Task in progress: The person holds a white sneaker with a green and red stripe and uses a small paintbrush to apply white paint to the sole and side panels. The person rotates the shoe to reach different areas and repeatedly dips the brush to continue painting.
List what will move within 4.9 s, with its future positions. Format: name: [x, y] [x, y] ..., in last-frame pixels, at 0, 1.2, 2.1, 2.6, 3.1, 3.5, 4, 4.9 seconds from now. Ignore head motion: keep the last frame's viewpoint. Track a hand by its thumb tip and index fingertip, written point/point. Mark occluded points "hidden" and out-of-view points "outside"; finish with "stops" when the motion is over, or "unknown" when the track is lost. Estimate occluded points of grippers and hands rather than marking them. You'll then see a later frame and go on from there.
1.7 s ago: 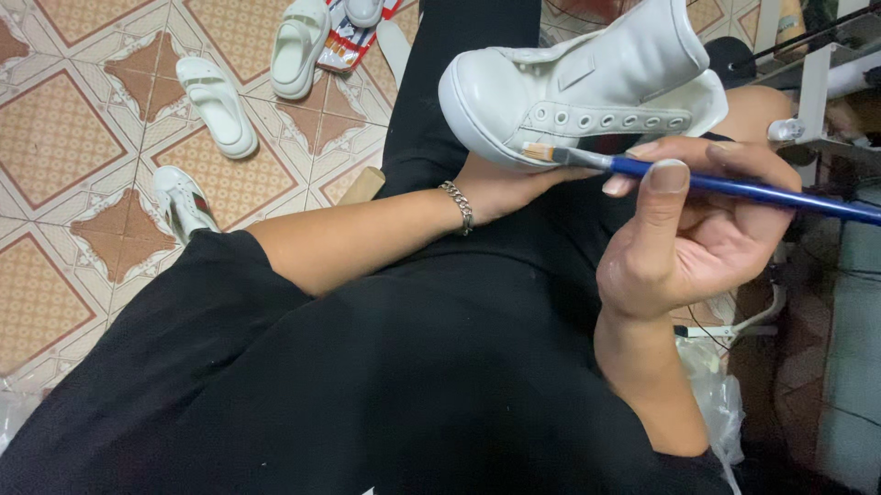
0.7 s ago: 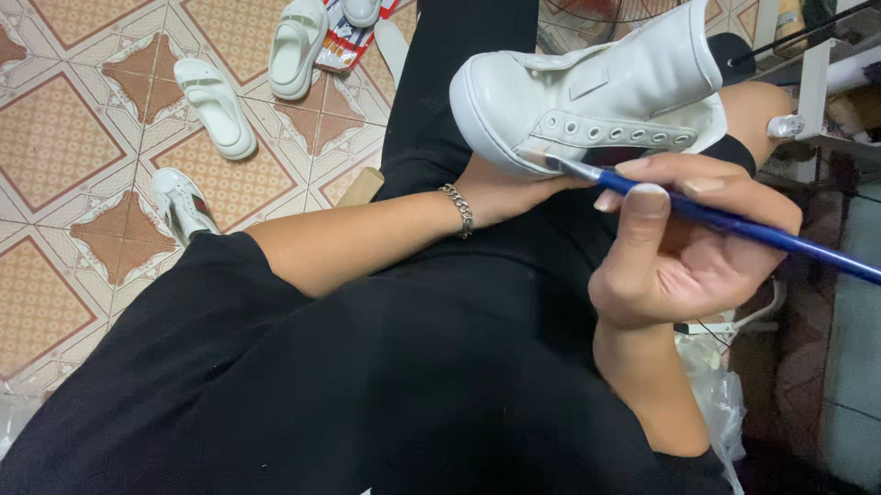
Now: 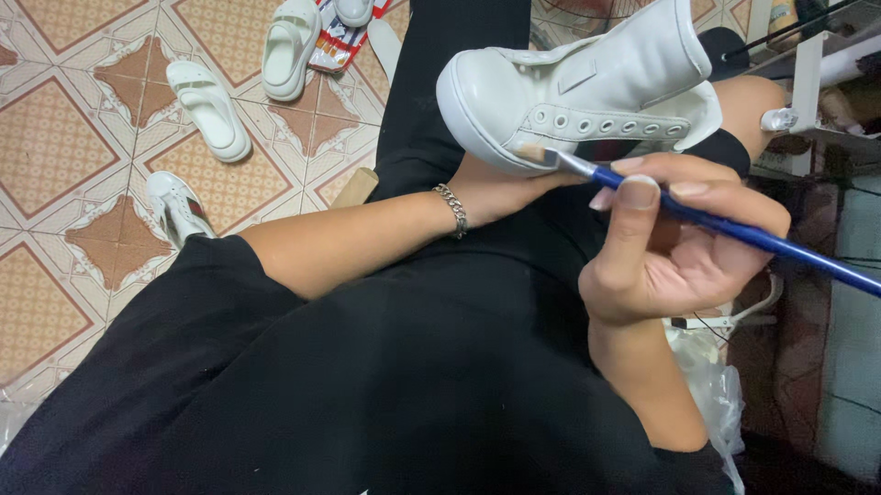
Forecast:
blue-handled paintbrush: [705, 220] [713, 268] [707, 303] [705, 300] [694, 308] [695, 284] [697, 290] [694, 325]
left hand: [588, 174]/[568, 158] [587, 173]/[571, 133] [601, 169]/[587, 126] [600, 164]/[569, 156] [599, 164]/[596, 125] [593, 169]/[599, 141] [601, 164]/[596, 122] [593, 157]/[586, 99]
right hand: [643, 176]/[686, 196] [623, 204]/[667, 226] [619, 207]/[658, 238] [609, 197]/[645, 230] [595, 207]/[634, 237] [597, 197]/[638, 225] [605, 210]/[648, 234] [608, 228]/[650, 260]

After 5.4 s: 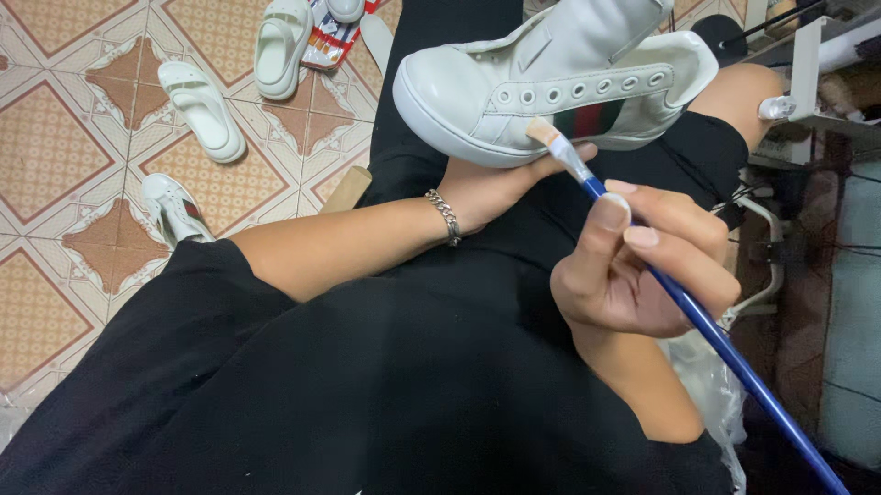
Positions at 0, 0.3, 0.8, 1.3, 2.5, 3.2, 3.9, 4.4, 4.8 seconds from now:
white sneaker with green and red stripe: [555, 91] [555, 91] [556, 93] [558, 91] [556, 85] [589, 48] [579, 72] [582, 91] [577, 101]
blue-handled paintbrush: [695, 313] [705, 311] [695, 310] [695, 311] [699, 303] [844, 270] outside outside outside
left hand: [590, 155]/[571, 99] [588, 153]/[564, 95] [585, 152]/[568, 90] [589, 153]/[584, 95] [594, 151]/[591, 107] [580, 111]/[523, 38] [535, 48]/[580, 29] [547, 68]/[584, 70] [551, 75]/[587, 72]
right hand: [620, 201]/[647, 238] [625, 207]/[664, 239] [618, 207]/[658, 243] [601, 211]/[644, 244] [597, 204]/[638, 237] [853, 253]/outside outside [863, 132]/outside [844, 118]/[870, 109]

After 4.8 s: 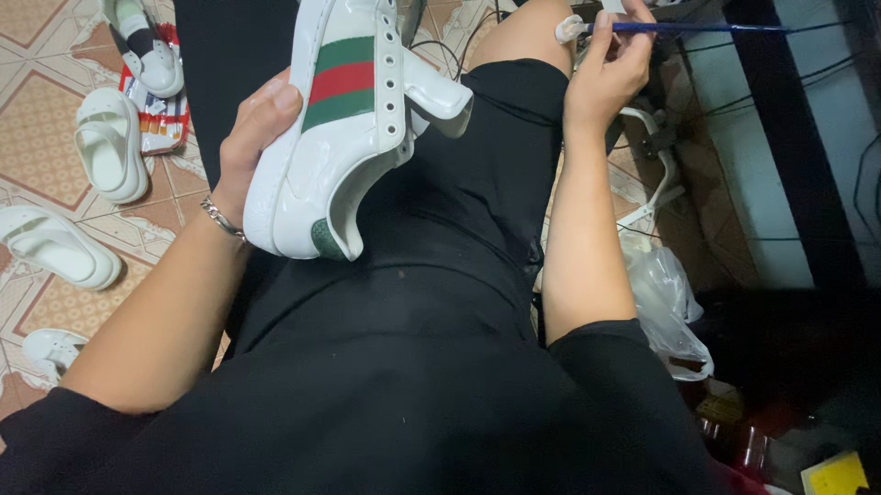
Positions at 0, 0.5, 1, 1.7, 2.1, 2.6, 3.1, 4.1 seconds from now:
white sneaker with green and red stripe: [344, 104] [341, 107] [365, 135] [373, 142] stops
blue-handled paintbrush: [681, 28] [699, 47] [605, 117] [557, 136] [559, 137] [569, 156] [555, 195] [572, 160]
left hand: [295, 93]/[344, 73] [296, 96]/[340, 79] [325, 127]/[342, 56] [334, 136]/[345, 65] [342, 142]/[351, 72] stops
right hand: [611, 19]/[626, 3] [649, 18]/[669, 5] [577, 85]/[592, 93] [500, 105]/[538, 120] [494, 99]/[530, 117] [504, 101]/[533, 126] [461, 128]/[491, 146] [514, 112]/[538, 137]

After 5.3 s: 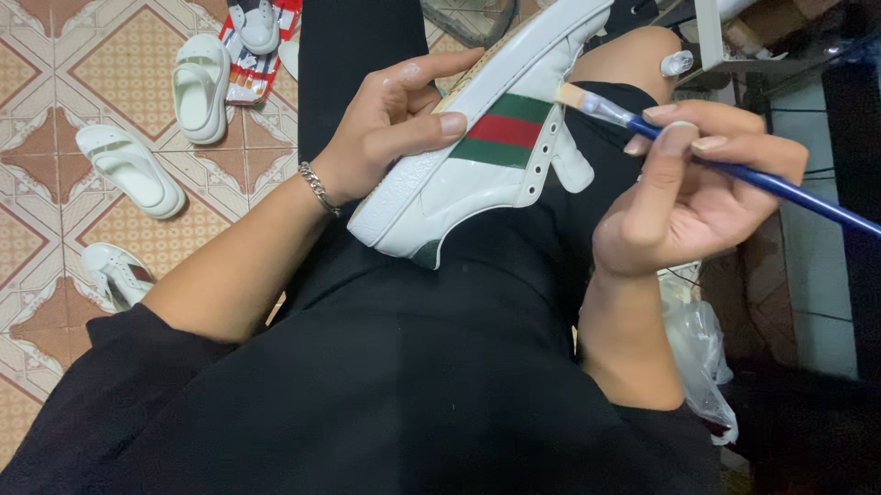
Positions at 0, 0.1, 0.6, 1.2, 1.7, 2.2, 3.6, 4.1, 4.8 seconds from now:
blue-handled paintbrush: [730, 166] [730, 167] [724, 171] [707, 182] [726, 165] [730, 168] [755, 161] [753, 143] [750, 160]
left hand: [459, 123]/[482, 60] [459, 123]/[484, 62] [458, 122]/[482, 59] [461, 124]/[484, 63] [462, 130]/[485, 68] [464, 133]/[488, 69] [460, 132]/[498, 80] [449, 119]/[492, 87] [440, 113]/[496, 87]
right hand: [683, 123]/[709, 147] [687, 127]/[720, 151] [674, 129]/[703, 153] [637, 131]/[670, 153] [681, 123]/[709, 144] [686, 121]/[708, 148] [717, 113]/[732, 137] [714, 102]/[731, 122] [722, 121]/[736, 134]

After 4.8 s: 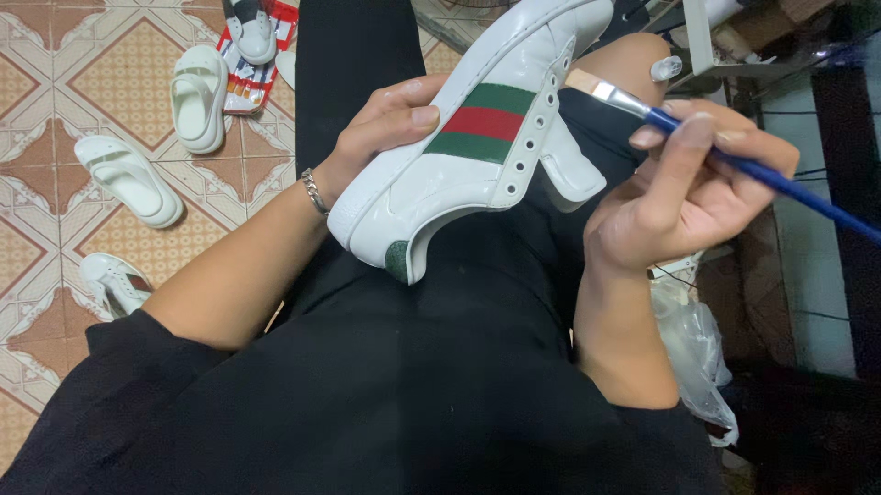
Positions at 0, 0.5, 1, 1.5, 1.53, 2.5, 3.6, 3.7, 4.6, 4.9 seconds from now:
white sneaker with green and red stripe: [476, 135] [471, 135] [470, 135] [445, 71] [446, 71] [466, 74] [500, 86] stops
blue-handled paintbrush: [732, 159] [723, 156] [721, 162] [811, 144] [810, 145] [783, 92] [732, 179] [729, 175] [716, 188] [719, 192]
left hand: [433, 118]/[488, 93] [429, 119]/[487, 98] [429, 119]/[485, 92] [398, 65]/[419, 24] [403, 69]/[413, 22] [436, 105]/[399, 42] [471, 142]/[419, 23] [473, 142]/[419, 25] [472, 148]/[419, 30] [473, 150]/[419, 32]
right hand: [705, 123]/[719, 135] [681, 114]/[701, 137] [682, 118]/[699, 142] [763, 98]/[811, 88] [758, 98]/[803, 87] [716, 68]/[724, 61] [692, 125]/[716, 155] [683, 122]/[710, 151] [653, 127]/[685, 151] [668, 128]/[692, 158]

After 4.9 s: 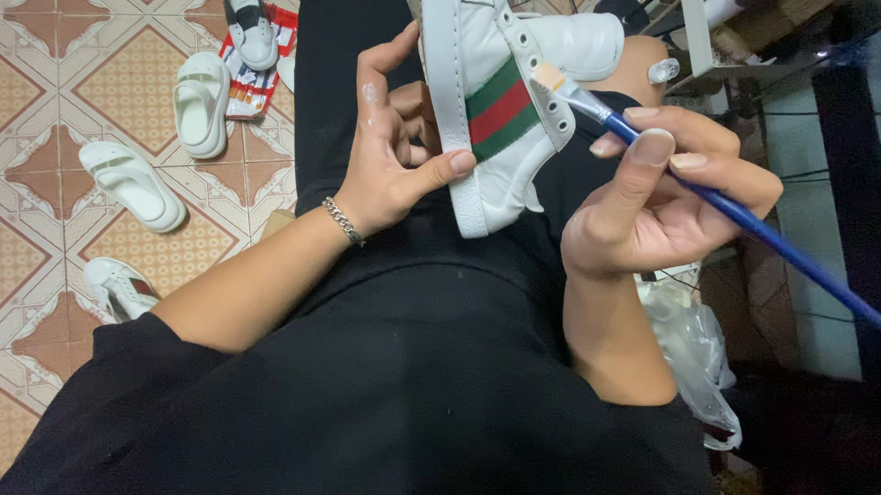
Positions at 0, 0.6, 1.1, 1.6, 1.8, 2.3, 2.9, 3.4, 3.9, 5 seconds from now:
blue-handled paintbrush: [713, 198] [710, 197] [716, 203] [714, 179] [717, 182] [726, 173] [720, 175] [718, 153] [721, 165] [729, 166]
right hand: [661, 135]/[686, 164] [656, 128]/[678, 161] [674, 141]/[695, 172] [657, 118]/[685, 148] [673, 125]/[698, 152] [687, 118]/[711, 151] [685, 122]/[708, 149] [674, 102]/[691, 128] [691, 121]/[712, 144] [690, 118]/[721, 144]

